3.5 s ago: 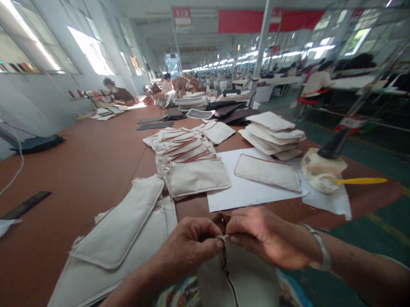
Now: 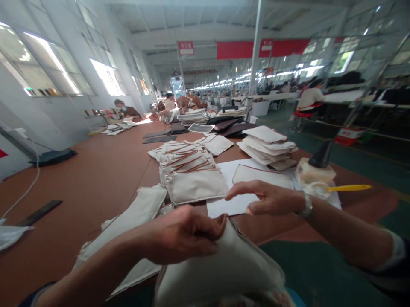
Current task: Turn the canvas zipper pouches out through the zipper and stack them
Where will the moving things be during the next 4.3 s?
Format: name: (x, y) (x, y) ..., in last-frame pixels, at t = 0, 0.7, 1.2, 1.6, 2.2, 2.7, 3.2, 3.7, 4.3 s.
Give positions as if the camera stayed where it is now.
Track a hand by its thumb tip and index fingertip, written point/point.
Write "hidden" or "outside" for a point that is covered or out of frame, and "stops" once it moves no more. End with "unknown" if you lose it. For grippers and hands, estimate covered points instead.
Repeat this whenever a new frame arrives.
cream canvas zipper pouch: (221, 266) (206, 255) (223, 264) (227, 258) (229, 256) (231, 257) (230, 262) (230, 270) (233, 266)
left hand: (216, 249)/(212, 260) (187, 256)/(187, 247) (222, 257)/(224, 246) (230, 248)/(225, 246) (230, 239)/(228, 242) (228, 239)/(227, 247) (226, 245)/(224, 250) (235, 248)/(227, 254) (229, 252)/(226, 257)
right hand: (243, 213)/(229, 206) (240, 231)/(242, 228) (226, 248)/(232, 246) (230, 240)/(236, 239) (229, 239)/(234, 234) (227, 238)/(230, 233) (235, 240)/(234, 244) (247, 262)/(233, 254) (239, 249)/(248, 256)

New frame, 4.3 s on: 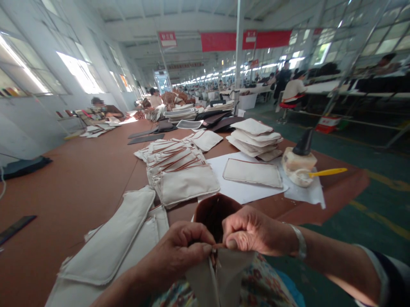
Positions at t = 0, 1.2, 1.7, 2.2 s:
cream canvas zipper pouch: (219, 266) (223, 270) (226, 267) (228, 267)
left hand: (215, 251)/(213, 256) (208, 280)/(207, 258) (203, 255)/(210, 244) (205, 245)/(208, 254)
right hand: (223, 248)/(234, 252) (217, 246)/(228, 255) (218, 241)/(231, 252) (215, 243)/(212, 252)

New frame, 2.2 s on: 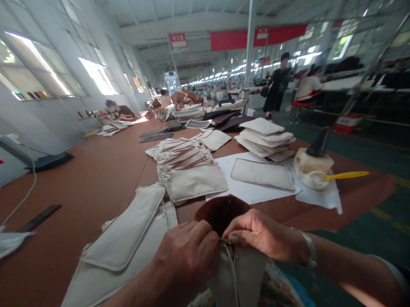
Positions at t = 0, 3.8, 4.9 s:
cream canvas zipper pouch: (236, 266) (267, 131) (267, 131)
cream canvas zipper pouch: (127, 226) (137, 229) (222, 268)
left hand: (216, 241)/(219, 249) (138, 199)/(134, 197) (183, 261)/(187, 242)

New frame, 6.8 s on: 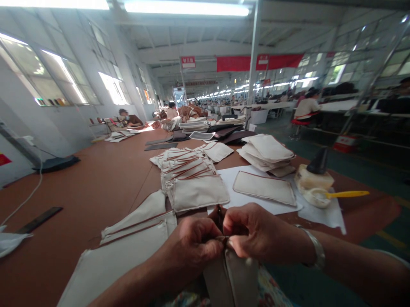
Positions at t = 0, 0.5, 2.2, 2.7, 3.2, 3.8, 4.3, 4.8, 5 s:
cream canvas zipper pouch: (231, 271) (231, 271) (234, 305) (248, 306) (220, 301) (230, 277) (237, 268) (243, 270) (243, 271)
left hand: (221, 247)/(223, 253) (226, 250)/(225, 256) (230, 270)/(239, 276) (212, 252)/(203, 262) (188, 241)/(186, 256) (230, 285)/(219, 264) (234, 263)/(224, 261) (226, 254)/(223, 258) (223, 252)/(223, 259)
right hand: (238, 246)/(235, 243) (239, 254)/(238, 261) (242, 271)/(253, 268) (243, 220)/(236, 215) (223, 254)/(228, 244) (230, 266)/(226, 250) (231, 262)/(236, 251) (230, 259)/(235, 246) (230, 252)/(233, 248)

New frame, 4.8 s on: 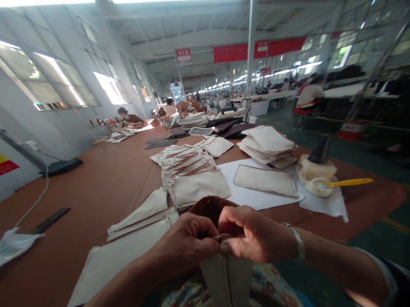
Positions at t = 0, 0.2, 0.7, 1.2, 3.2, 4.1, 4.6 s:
cream canvas zipper pouch: (225, 266) (227, 267) (225, 275) (232, 278) hidden (267, 133) (267, 133)
cream canvas zipper pouch: (119, 258) (119, 258) (119, 258) (119, 258) (119, 258) (84, 270) (161, 301)
left hand: (222, 247)/(219, 251) (220, 245)/(220, 252) (222, 255)/(224, 257) (228, 259)/(221, 267) (145, 209)/(144, 205) (157, 226)/(155, 220) (177, 242)/(177, 246)
right hand: (224, 252)/(230, 239) (226, 245)/(229, 241) (234, 258)/(234, 261) (236, 233)/(242, 250) unknown

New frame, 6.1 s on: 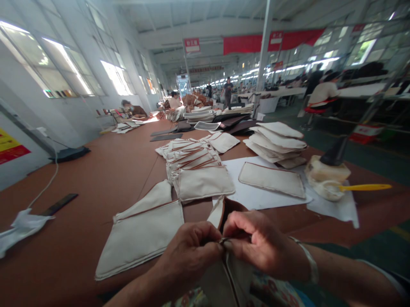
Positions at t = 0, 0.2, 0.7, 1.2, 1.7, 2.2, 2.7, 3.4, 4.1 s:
cream canvas zipper pouch: (227, 269) (228, 276) (234, 282) (235, 287) (237, 284) (237, 277) (241, 281) (237, 283) (231, 289)
left hand: (223, 249)/(222, 252) (222, 256)/(223, 256) (230, 258)/(220, 267) (226, 266)/(222, 268) (228, 289)/(227, 254) (221, 249)/(227, 253) (224, 247)/(225, 259) (224, 249)/(231, 257) (229, 259)/(230, 270)
right hand: (226, 246)/(229, 247) (236, 254)/(229, 255) (248, 248)/(234, 246) (240, 262)/(249, 267) (239, 257)/(239, 260) (239, 251)/(235, 254) (235, 255)/(231, 258) (239, 254)/(235, 256) (246, 265)/(240, 267)

